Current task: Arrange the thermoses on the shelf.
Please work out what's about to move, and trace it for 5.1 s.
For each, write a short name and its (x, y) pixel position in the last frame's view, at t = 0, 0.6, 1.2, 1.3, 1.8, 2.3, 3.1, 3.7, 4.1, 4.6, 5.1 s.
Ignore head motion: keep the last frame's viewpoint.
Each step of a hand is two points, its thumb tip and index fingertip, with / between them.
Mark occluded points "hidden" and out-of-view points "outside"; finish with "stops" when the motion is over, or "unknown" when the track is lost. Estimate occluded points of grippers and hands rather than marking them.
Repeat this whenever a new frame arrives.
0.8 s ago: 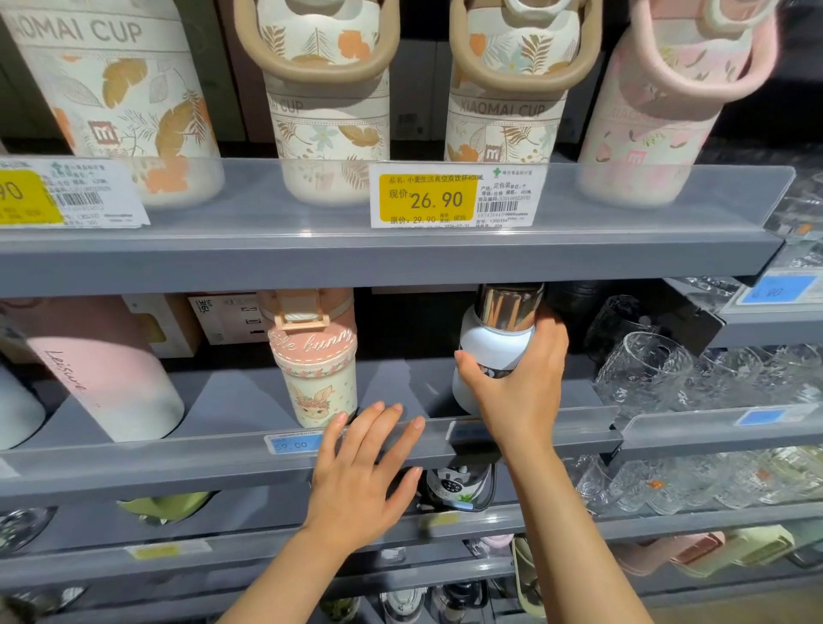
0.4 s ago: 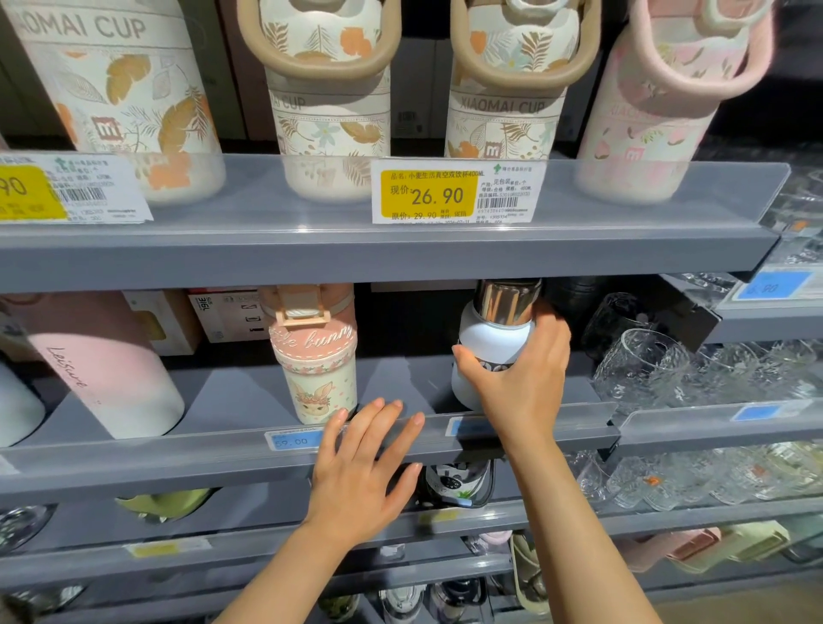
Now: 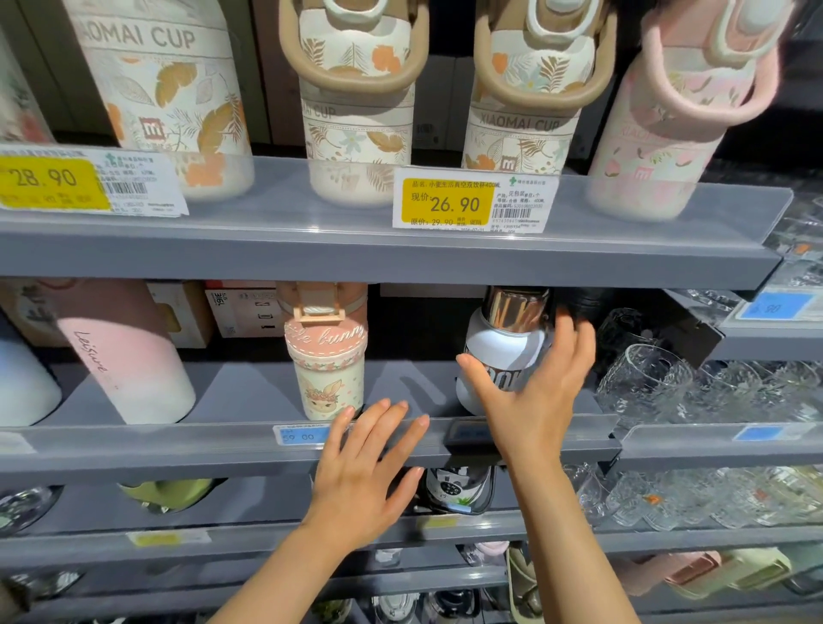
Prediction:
light blue thermos with metallic cap: (503, 347) (503, 347) (503, 347) (503, 347) (503, 347) (503, 347) (506, 351) (518, 353) (521, 364) stops
cream bunny thermos with pink lid: (327, 351) (327, 351) (352, 353) (350, 353) (350, 353) (337, 351) (329, 356) stops
left hand: (415, 456)/(418, 410) (244, 448)/(243, 413) (199, 450)/(203, 418) (203, 454)/(203, 418) (206, 449)/(200, 413) (211, 447)/(202, 420) (220, 449)/(199, 422) (223, 449)/(196, 422) (169, 466)/(171, 423) outside outside
right hand: (464, 352)/(556, 315) (335, 374)/(396, 325) (316, 371)/(390, 326) (312, 371)/(388, 326) (310, 373)/(391, 326) (288, 372)/(376, 325) (455, 365)/(558, 331) (476, 375)/(551, 336) (289, 453)/(333, 404) (79, 381)/(173, 330) (106, 380)/(169, 324)

